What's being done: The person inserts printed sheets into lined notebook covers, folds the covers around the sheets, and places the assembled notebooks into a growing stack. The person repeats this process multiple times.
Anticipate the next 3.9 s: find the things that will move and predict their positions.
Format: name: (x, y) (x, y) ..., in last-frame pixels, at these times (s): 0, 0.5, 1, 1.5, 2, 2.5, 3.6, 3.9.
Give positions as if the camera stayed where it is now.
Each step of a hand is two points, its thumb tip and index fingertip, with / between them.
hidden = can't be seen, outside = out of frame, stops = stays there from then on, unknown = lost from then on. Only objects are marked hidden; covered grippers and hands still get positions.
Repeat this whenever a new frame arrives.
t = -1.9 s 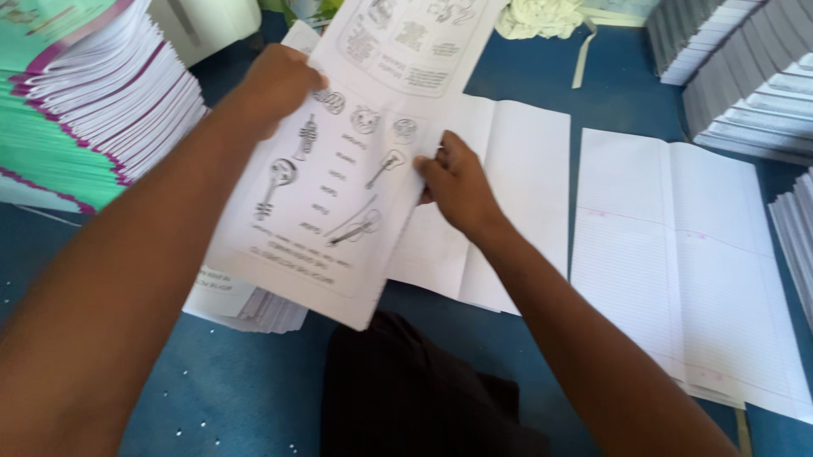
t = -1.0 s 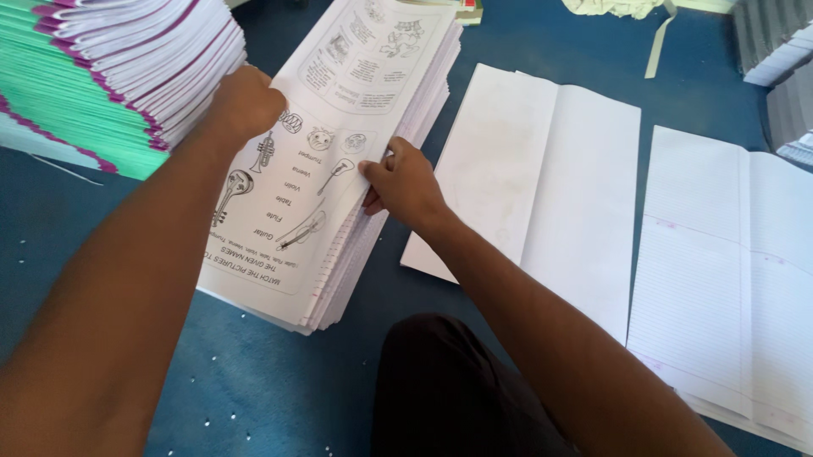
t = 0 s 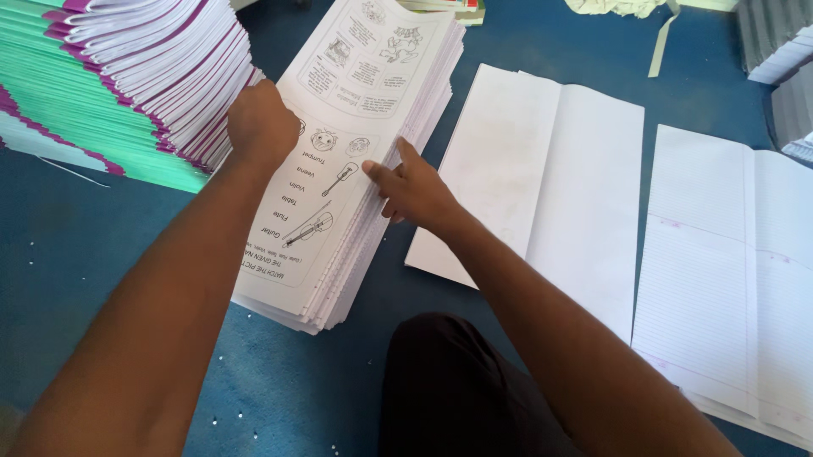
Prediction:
assembled notebook with printed instrument page: (328, 150) (317, 127) stops
large lined sheet: (750, 273) (750, 273) (750, 273) (750, 273) (750, 273) (751, 271) (728, 270) (729, 267)
left hand: (286, 114)/(271, 102) (424, 145)/(422, 120) (566, 230)/(565, 205) (619, 312)/(620, 288) (606, 314)/(610, 292) (607, 315)/(610, 298) (665, 317)/(657, 325) (664, 317)/(655, 326)
right hand: (366, 165)/(406, 140) (479, 192)/(502, 168) (606, 253)/(623, 234) (666, 363)/(673, 336) (673, 376)/(675, 363) (699, 361)/(701, 361) (735, 353)/(736, 341) outside

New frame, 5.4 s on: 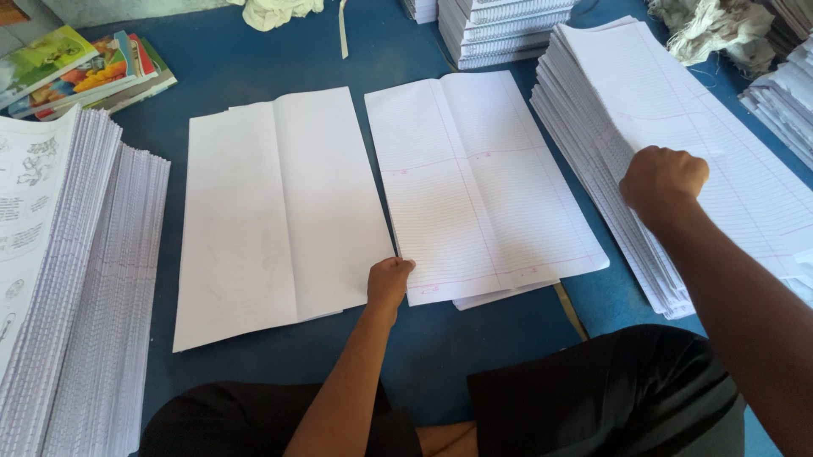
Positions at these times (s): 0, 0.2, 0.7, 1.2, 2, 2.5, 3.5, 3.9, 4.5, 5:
large lined sheet: (473, 178) (473, 179) (469, 180) (458, 188) (442, 188) (445, 189) (465, 180) (489, 181) (507, 179) (503, 178)
folded bundle of lined pages: (680, 140) (675, 137) (666, 115) (522, 136) (509, 164) (519, 163) (540, 169) (576, 193) hidden hidden
left hand: (413, 262)/(415, 274) (412, 263)/(414, 273) (405, 260)/(405, 272) (385, 257)/(383, 267) (384, 260)/(380, 270) (386, 260)/(382, 270) (497, 219)/(496, 225) (540, 229)/(535, 238) (515, 239)/(513, 242) (461, 251)/(460, 249)
right hand: (638, 182)/(652, 187) (623, 187)/(651, 177) (638, 135)/(646, 128) (547, 119)/(562, 81) (529, 170)/(533, 159) (532, 170)/(535, 160) (537, 178)/(542, 171) (548, 143)/(552, 162) (537, 184)/(544, 181) (533, 184)/(541, 184)

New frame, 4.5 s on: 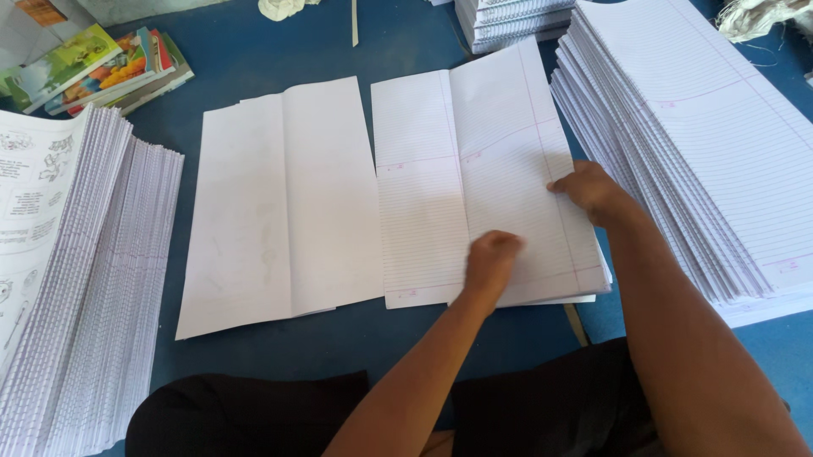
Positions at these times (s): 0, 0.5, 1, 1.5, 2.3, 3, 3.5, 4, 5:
large lined sheet: (518, 178) (513, 176) (508, 176) (504, 177) (453, 174) (428, 200) (433, 210) (432, 211) (422, 203)
left hand: (520, 244)/(520, 247) (463, 255)/(464, 251) (470, 243)/(473, 247) (465, 248)/(467, 252) (374, 248)/(378, 248) (204, 282)/(184, 279) (196, 297)/(181, 297) (187, 292)/(181, 295) (189, 282)/(177, 279)
right hand: (550, 184)/(560, 180) (545, 185)/(556, 184) (536, 195)/(563, 190) (539, 197)/(553, 208) (487, 194)/(496, 185) (453, 230)/(465, 219) (456, 242)/(472, 232) (456, 243)/(471, 232) (449, 231)/(463, 218)

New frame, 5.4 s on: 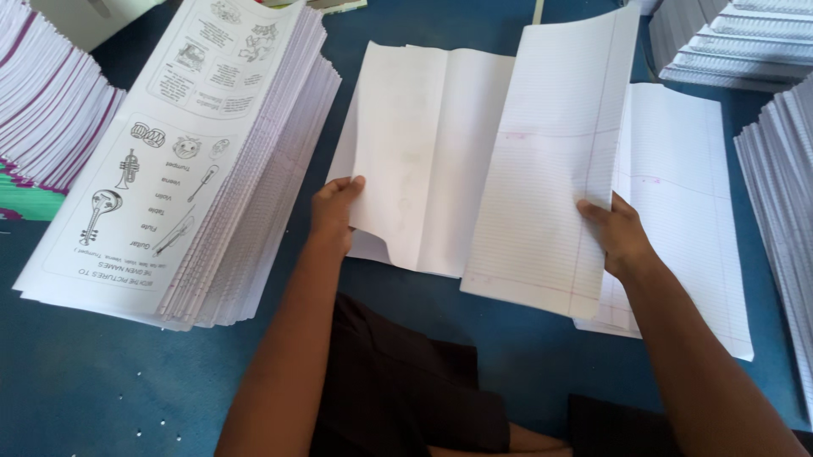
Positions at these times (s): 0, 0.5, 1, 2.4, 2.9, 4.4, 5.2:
large lined sheet: (553, 165) (497, 151) (503, 179) hidden hidden hidden hidden
white cover sheet with printed instruments: (432, 159) (427, 147) (456, 147) (482, 160) (484, 159) (520, 104) (524, 97)
left hand: (364, 176)/(362, 179) (401, 176)/(406, 180) (434, 189)/(441, 194) (426, 214)/(431, 214) (432, 204)/(441, 209) (464, 84)/(469, 78) (448, 111)/(444, 92)
right hand: (581, 202)/(582, 193) (525, 179)/(529, 169) (512, 180)/(515, 172) (515, 182)/(510, 183) (531, 167)/(523, 179) (560, 146)/(558, 119) (580, 99)/(588, 71)

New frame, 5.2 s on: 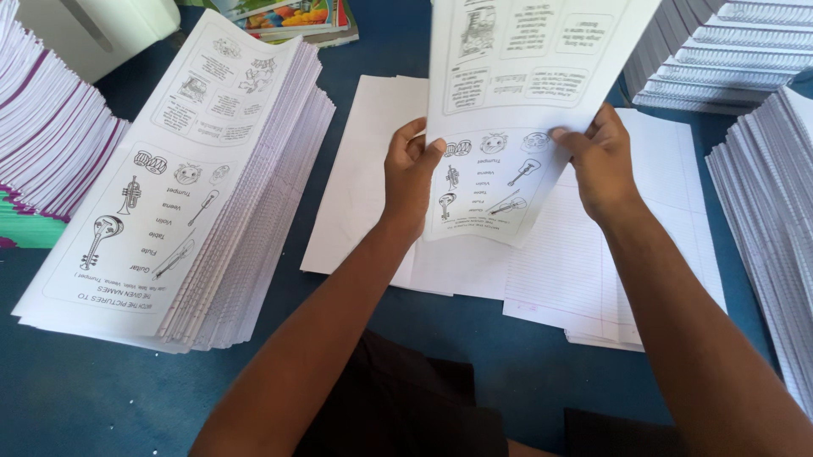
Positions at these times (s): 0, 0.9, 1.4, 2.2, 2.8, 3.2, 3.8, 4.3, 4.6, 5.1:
white cover sheet with printed instruments: (508, 127) (508, 125) (512, 124) (404, 103) (247, 128) (201, 168) (207, 177) (210, 177) (183, 170) (183, 170)
left hand: (439, 143)/(434, 125) (441, 155)/(449, 150) (447, 183)/(452, 180) (336, 103)/(331, 114) (146, 128)/(149, 128) (104, 176)/(102, 173) (115, 185)/(96, 179) (124, 188)/(94, 161) (239, 157)/(237, 116) (414, 215)/(411, 187)
right hand: (558, 131)/(564, 105) (548, 146)/(547, 129) (534, 181)/(537, 166) (437, 140)/(444, 122) (254, 160)/(265, 142) (193, 197)/(211, 176) (199, 205)/(220, 193) (212, 201)/(253, 172) (311, 200)/(336, 179) (469, 228)/(482, 224)

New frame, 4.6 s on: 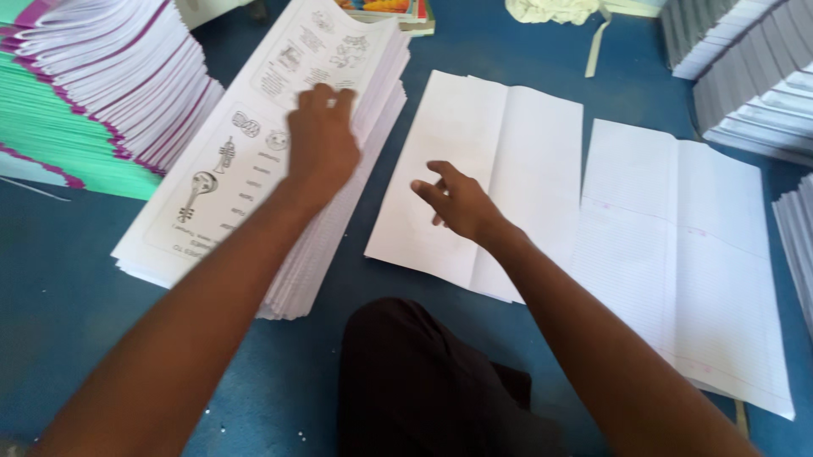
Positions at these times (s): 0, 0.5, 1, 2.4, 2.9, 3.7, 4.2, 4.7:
large lined sheet: (677, 248) (677, 248) (677, 248) (664, 247) (665, 253) (653, 246) (654, 251) (657, 252)
left hand: (346, 132)/(353, 92) (495, 213)/(497, 185) (554, 280)/(550, 264) (582, 290)/(573, 275) (591, 307)/(585, 289) (581, 271)/(572, 256) stops
right hand: (414, 184)/(431, 167) (553, 233)/(560, 231) (589, 335)/(599, 295) (601, 313)/(604, 300) (790, 297)/(802, 278) outside outside outside

